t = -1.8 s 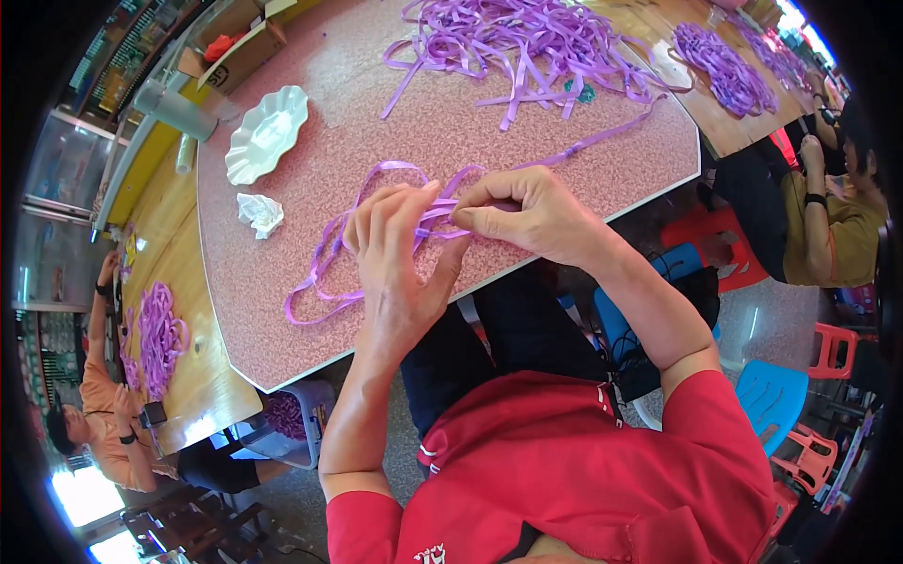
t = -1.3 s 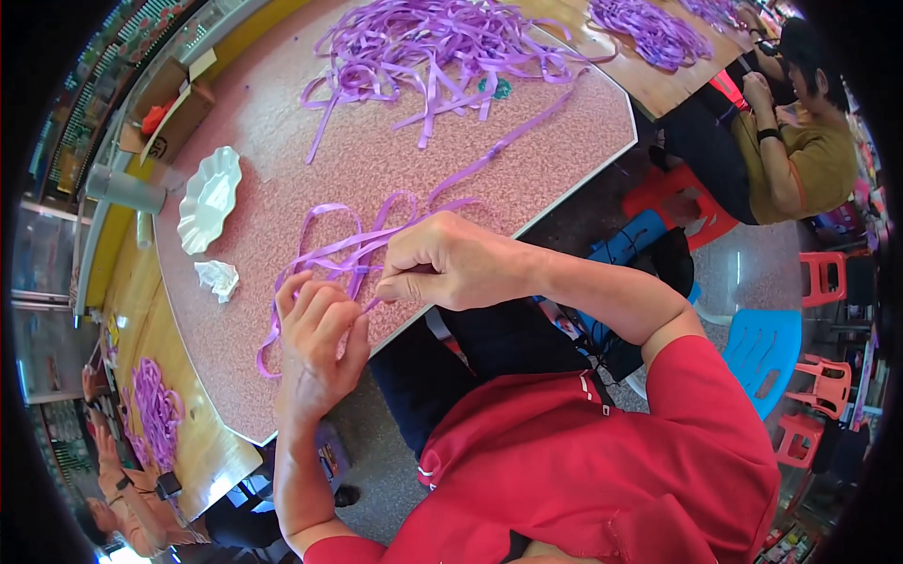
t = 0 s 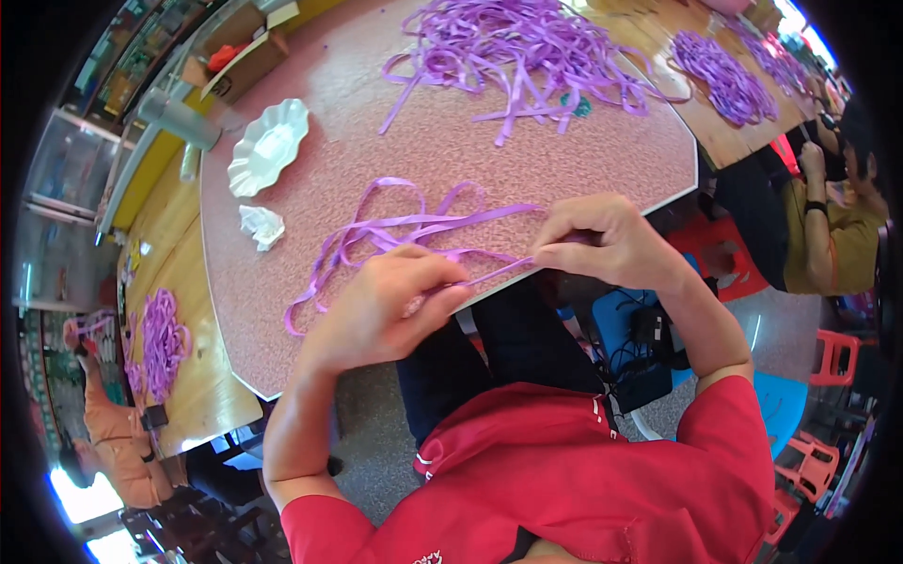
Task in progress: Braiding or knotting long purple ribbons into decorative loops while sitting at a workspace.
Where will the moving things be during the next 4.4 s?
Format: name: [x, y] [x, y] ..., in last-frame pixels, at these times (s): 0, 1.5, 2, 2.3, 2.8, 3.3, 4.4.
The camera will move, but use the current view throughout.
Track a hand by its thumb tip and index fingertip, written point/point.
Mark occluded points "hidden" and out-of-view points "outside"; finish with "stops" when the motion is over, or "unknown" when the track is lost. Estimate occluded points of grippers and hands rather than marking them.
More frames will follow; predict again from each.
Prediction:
long purple satin ribbon: [497, 271] [528, 239] [499, 235] [515, 229] [465, 186] [450, 238] [461, 221]
left hand: [458, 296]/[458, 284] [537, 308]/[547, 218] [503, 225]/[536, 188] [465, 215]/[503, 179] [250, 236]/[271, 201] [447, 243]/[463, 230] [437, 234]/[448, 226]
right hand: [544, 257]/[543, 255] [571, 245]/[571, 229] [521, 273]/[525, 242] [582, 233]/[561, 213] [726, 169]/[721, 157] [497, 230]/[487, 214] [478, 220]/[473, 196]

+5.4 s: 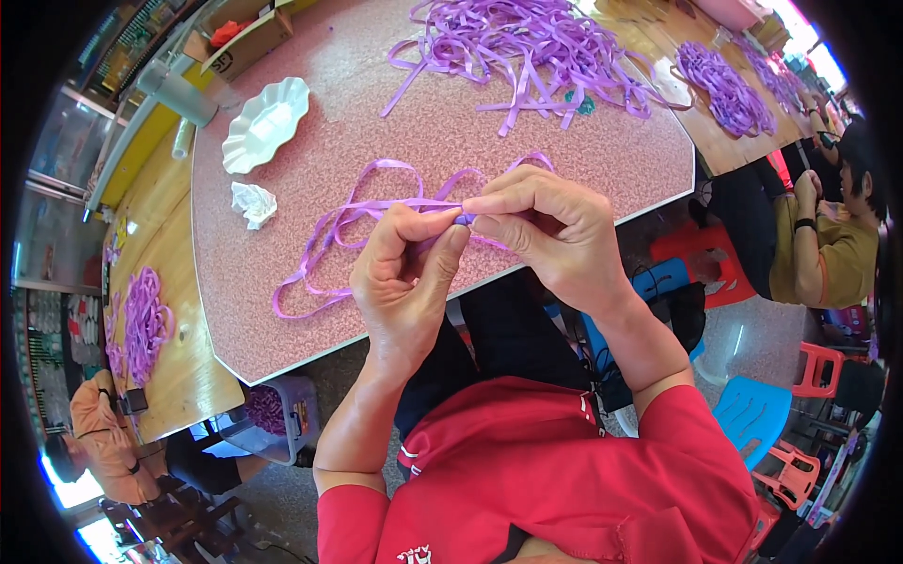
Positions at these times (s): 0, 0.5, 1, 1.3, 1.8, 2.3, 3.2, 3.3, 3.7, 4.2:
long purple satin ribbon: [464, 219] [468, 222] [471, 234] [462, 228] [464, 225] [461, 249] [463, 241] [463, 242] [463, 246] [467, 226]
left hand: [465, 235]/[457, 222] [465, 236]/[456, 223] [468, 247]/[457, 237] [460, 244]/[452, 233] [463, 232]/[453, 212] [457, 251]/[453, 246] [453, 246]/[467, 237] [454, 246]/[466, 241] [463, 252]/[460, 246] [451, 223]/[459, 229]
right hand: [484, 227]/[474, 209] [487, 223]/[474, 211] [492, 234]/[476, 222] [481, 229]/[465, 219] [484, 223]/[469, 212] [476, 258]/[475, 242] [482, 253]/[476, 229] [482, 252]/[479, 232] [477, 263]/[478, 245] [489, 221]/[478, 216]

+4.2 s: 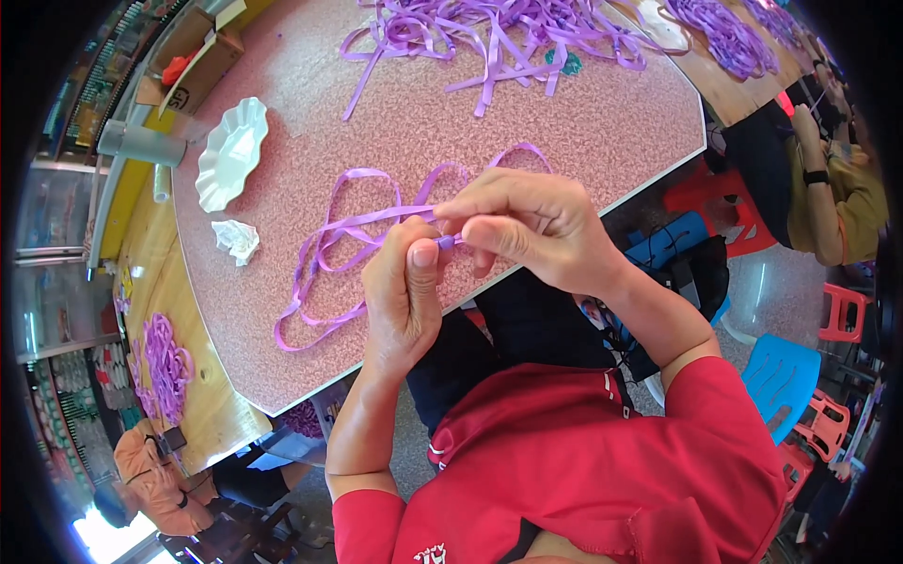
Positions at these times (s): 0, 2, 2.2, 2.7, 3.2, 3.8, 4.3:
long purple satin ribbon: [447, 241] [427, 266] [427, 271] [430, 288] [439, 303] [455, 228] [455, 228]
left hand: [429, 241]/[442, 240] [450, 272]/[421, 255] [448, 274]/[421, 257] [453, 300]/[435, 271] [459, 310]/[442, 286] [392, 245]/[387, 219] [392, 252]/[378, 211]
right hand: [470, 236]/[457, 230] [455, 271]/[446, 254] [457, 277]/[446, 259] [457, 286]/[445, 270] [462, 313]/[454, 291] [499, 173]/[484, 146] outside

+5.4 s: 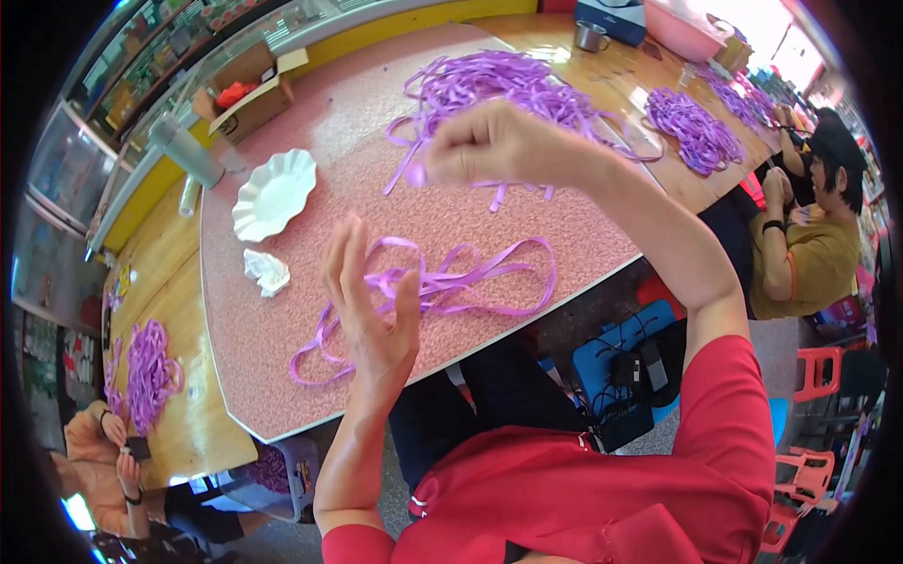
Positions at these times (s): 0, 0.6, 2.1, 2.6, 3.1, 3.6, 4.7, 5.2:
long purple satin ribbon: [418, 172] [429, 271] [419, 263] [445, 269] [436, 264] stops
left hand: [411, 278]/[399, 246] [384, 302]/[390, 303] [406, 248]/[422, 271] [435, 289]/[427, 286] [434, 284]/[425, 283] [416, 270]/[421, 269] [425, 274]/[417, 271] [426, 276]/[428, 270]
right hand: [438, 160]/[439, 167] [477, 251]/[475, 244] [437, 262]/[428, 251] [455, 252]/[443, 247] [447, 267]/[443, 274] [443, 267]/[437, 259] [443, 270]/[441, 261] [449, 252]/[444, 269]

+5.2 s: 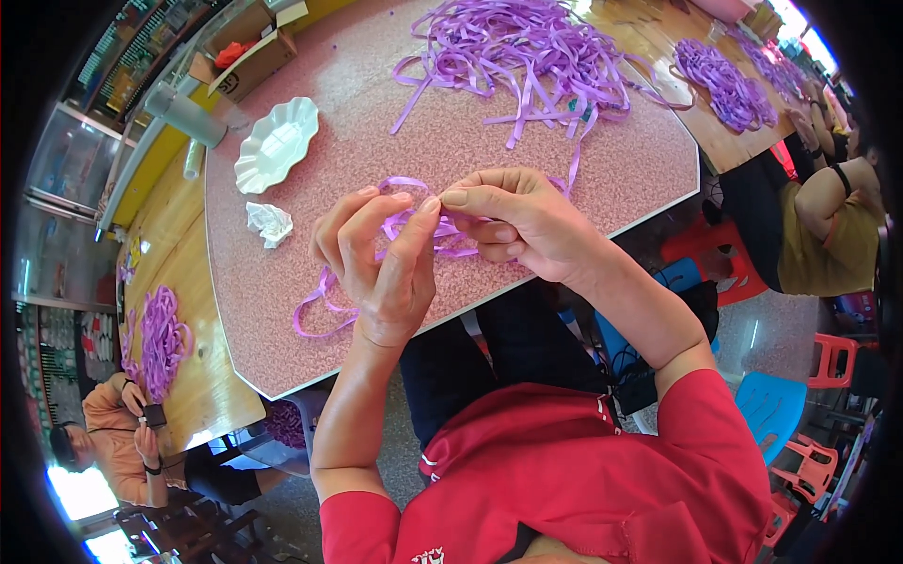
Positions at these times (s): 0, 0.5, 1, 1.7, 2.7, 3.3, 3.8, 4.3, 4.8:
left hand: [431, 216]/[431, 208] [428, 218]/[432, 209] [432, 220]/[425, 214] [439, 220]/[428, 215] [443, 224]/[424, 210] [441, 229]/[420, 217] [449, 228]/[437, 212] [439, 226]/[425, 220] [442, 231]/[430, 226]
right hand: [455, 188]/[450, 207] [453, 191]/[460, 213] [451, 194]/[448, 211] [457, 196]/[442, 206] [455, 197]/[446, 210] [458, 198]/[447, 208] [455, 210]/[445, 220] [454, 201]/[449, 222] [452, 202]/[446, 216]

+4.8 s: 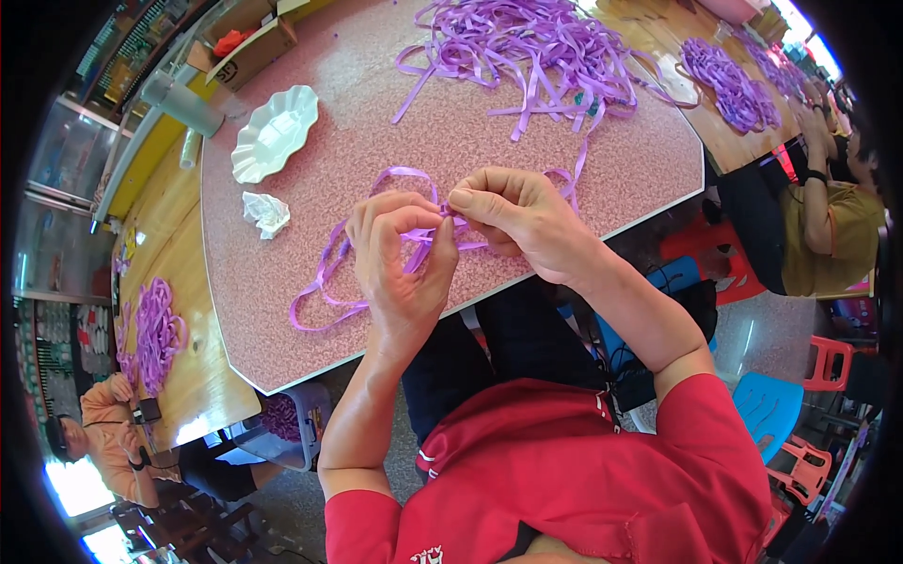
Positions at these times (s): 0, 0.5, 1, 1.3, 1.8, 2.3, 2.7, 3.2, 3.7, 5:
long purple satin ribbon: [444, 210] [450, 211] [458, 218] [460, 220] [463, 223] [484, 224] [492, 222] [488, 230] [502, 214] [494, 180]
left hand: [447, 223]/[435, 218] [446, 223]/[431, 212] [451, 229]/[436, 223] [453, 230]/[441, 228] [457, 235]/[446, 223] [461, 238]/[452, 229] [458, 235]/[455, 222] [472, 244]/[473, 218] [411, 278]/[406, 272] [415, 227]/[413, 226]
right hand: [458, 193]/[451, 207] [468, 219]/[451, 208] [476, 221]/[463, 210] [479, 222]/[468, 212] [480, 223]/[471, 218] [486, 236]/[472, 223] [487, 235]/[476, 224] [492, 238]/[489, 233] [524, 219]/[524, 221] [539, 148]/[540, 91]

